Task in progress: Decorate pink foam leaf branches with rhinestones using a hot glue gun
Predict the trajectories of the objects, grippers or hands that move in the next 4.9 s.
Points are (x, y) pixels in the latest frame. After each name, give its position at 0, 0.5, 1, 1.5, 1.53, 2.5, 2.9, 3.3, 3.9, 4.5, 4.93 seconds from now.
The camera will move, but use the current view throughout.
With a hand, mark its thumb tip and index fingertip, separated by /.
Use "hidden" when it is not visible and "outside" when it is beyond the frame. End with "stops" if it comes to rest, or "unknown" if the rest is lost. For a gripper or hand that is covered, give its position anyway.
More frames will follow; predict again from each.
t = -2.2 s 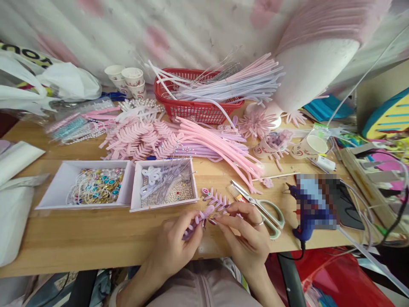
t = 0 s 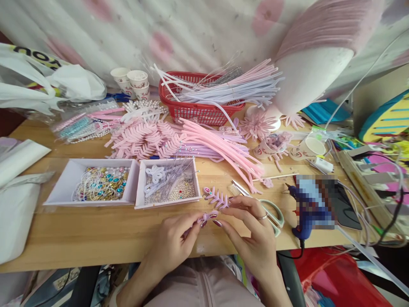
pink leaf branch with rhinestone: (199, 222) (206, 220) (208, 221) (209, 222) (209, 222) (199, 216) (199, 221) (199, 215) (201, 221) (203, 225) (203, 225)
left hand: (197, 221)/(207, 219) (197, 220)/(208, 219) (193, 222)/(208, 218) (196, 223)/(209, 218) (196, 223)/(209, 218) (203, 217)/(206, 221) (201, 219)/(209, 217) (207, 214)/(207, 222) (212, 218)/(208, 227) (209, 224)/(212, 237) (211, 224)/(216, 230)
right hand: (223, 217)/(222, 212) (224, 218)/(222, 216) (226, 219)/(225, 223) (229, 220)/(228, 227) (229, 220)/(228, 227) (233, 215)/(236, 216) (223, 211)/(221, 208) (227, 209)/(226, 203) (226, 213)/(220, 212) (230, 214)/(225, 214) (230, 215)/(227, 215)

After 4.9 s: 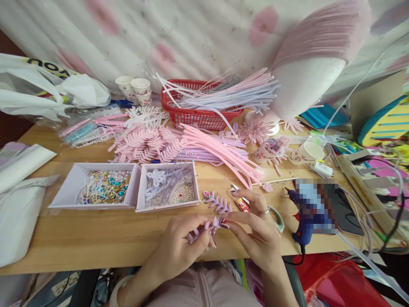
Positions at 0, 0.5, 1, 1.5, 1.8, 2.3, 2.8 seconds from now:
pink leaf branch with rhinestone: (202, 229) (203, 217) (207, 223) (211, 223) (205, 221) (190, 224) (191, 221)
blue hot glue gun: (309, 214) (309, 214) (309, 214) (316, 215) (310, 212) (246, 246) (246, 247)
left hand: (209, 228)/(215, 233) (211, 214)/(210, 222) (220, 216)/(215, 208) (218, 217)/(214, 216) (213, 217)/(209, 219) (198, 220)/(198, 221) (197, 220)/(199, 223)
right hand: (229, 219)/(225, 218) (239, 210)/(241, 217) (260, 246)/(268, 259) (293, 211)/(298, 216) (291, 208)/(292, 215) (237, 255)/(232, 250) (234, 250)/(233, 251)

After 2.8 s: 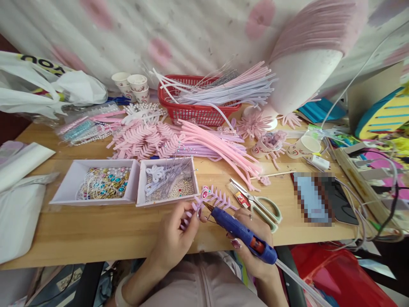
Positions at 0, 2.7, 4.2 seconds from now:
pink leaf branch with rhinestone: (190, 214) (107, 229) (86, 231)
left hand: (196, 213)/(199, 216) (104, 229)/(115, 229) (86, 225)/(94, 228)
right hand: (233, 239)/(232, 241) (100, 184)/(103, 188) (122, 177)/(123, 182)

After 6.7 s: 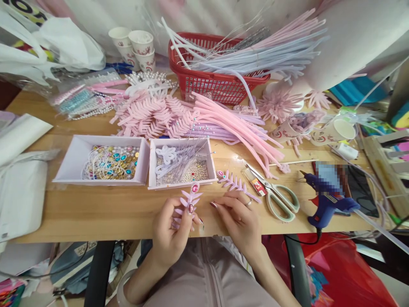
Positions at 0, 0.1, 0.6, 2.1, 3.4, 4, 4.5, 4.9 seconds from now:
pink leaf branch with rhinestone: (187, 209) (192, 209) (204, 210) (205, 209) (205, 209) (210, 205) (215, 203) (232, 199)
pink leaf branch with rhinestone: (237, 186) (237, 186) (237, 186) (237, 186) (237, 186) (236, 187) (232, 183) (231, 179)
small blue rhinestone: hidden hidden hidden hidden (210, 196) (213, 193) (220, 192) (231, 195)
left hand: (190, 207)/(189, 211) (195, 208)/(195, 211) (206, 211)/(207, 210) (209, 209)/(208, 212) (212, 206)/(206, 211) (218, 202)/(208, 203) (223, 200)/(213, 203) (237, 197)/(228, 199)
right hand: (219, 201)/(215, 203) (223, 205)/(220, 207) (221, 204)/(220, 205) (225, 217)/(218, 197) (249, 207)/(253, 209) (246, 192)/(243, 184) (236, 189)/(240, 193) (254, 195)/(248, 189)

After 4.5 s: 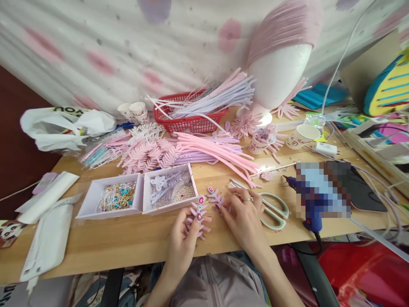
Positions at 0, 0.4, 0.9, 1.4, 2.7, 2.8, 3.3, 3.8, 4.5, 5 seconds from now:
pink leaf branch with rhinestone: (197, 217) (208, 211) (213, 217) (212, 219) (211, 219) (210, 219) (205, 218) (200, 222) (198, 216) (191, 211)
small blue rhinestone: (200, 207) (208, 208) (218, 208) (218, 210) (217, 208) (217, 208) (211, 207) (208, 206) (205, 204) (196, 199)
left hand: (201, 214)/(197, 218) (212, 208)/(209, 213) (216, 217)/(215, 222) (215, 220)/(215, 224) (214, 220)/(213, 223) (213, 219)/(213, 223) (207, 218)/(207, 222) (201, 223)/(206, 224) (201, 213)/(200, 219) (196, 207)/(194, 211)
right hand: (222, 204)/(226, 207) (224, 205)/(221, 200) (220, 213)/(218, 212) (217, 213)/(219, 217) (218, 214)/(217, 217) (217, 214)/(216, 216) (212, 211)/(212, 215) (208, 214)/(207, 216) (205, 210)/(204, 209) (207, 210)/(205, 202)

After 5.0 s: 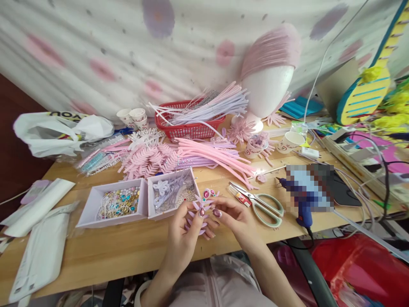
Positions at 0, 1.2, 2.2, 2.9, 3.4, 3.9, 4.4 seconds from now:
pink leaf branch with rhinestone: (200, 212) (202, 231) (225, 213) (210, 212) stops
small blue rhinestone: (204, 200) (215, 205) hidden hidden hidden hidden hidden
left hand: (205, 208)/(202, 213) (214, 209)/(211, 209) (219, 216)/(224, 216) (219, 221)/(219, 215) (227, 190)/(236, 184) (216, 184)/(221, 188) (268, 204)/(264, 203)
right hand: (216, 210)/(212, 203) (218, 197)/(215, 199) (277, 180)/(268, 183) (270, 180)/(261, 185) (251, 181)/(237, 183) (261, 183)/(227, 188) (268, 211)/(228, 186)

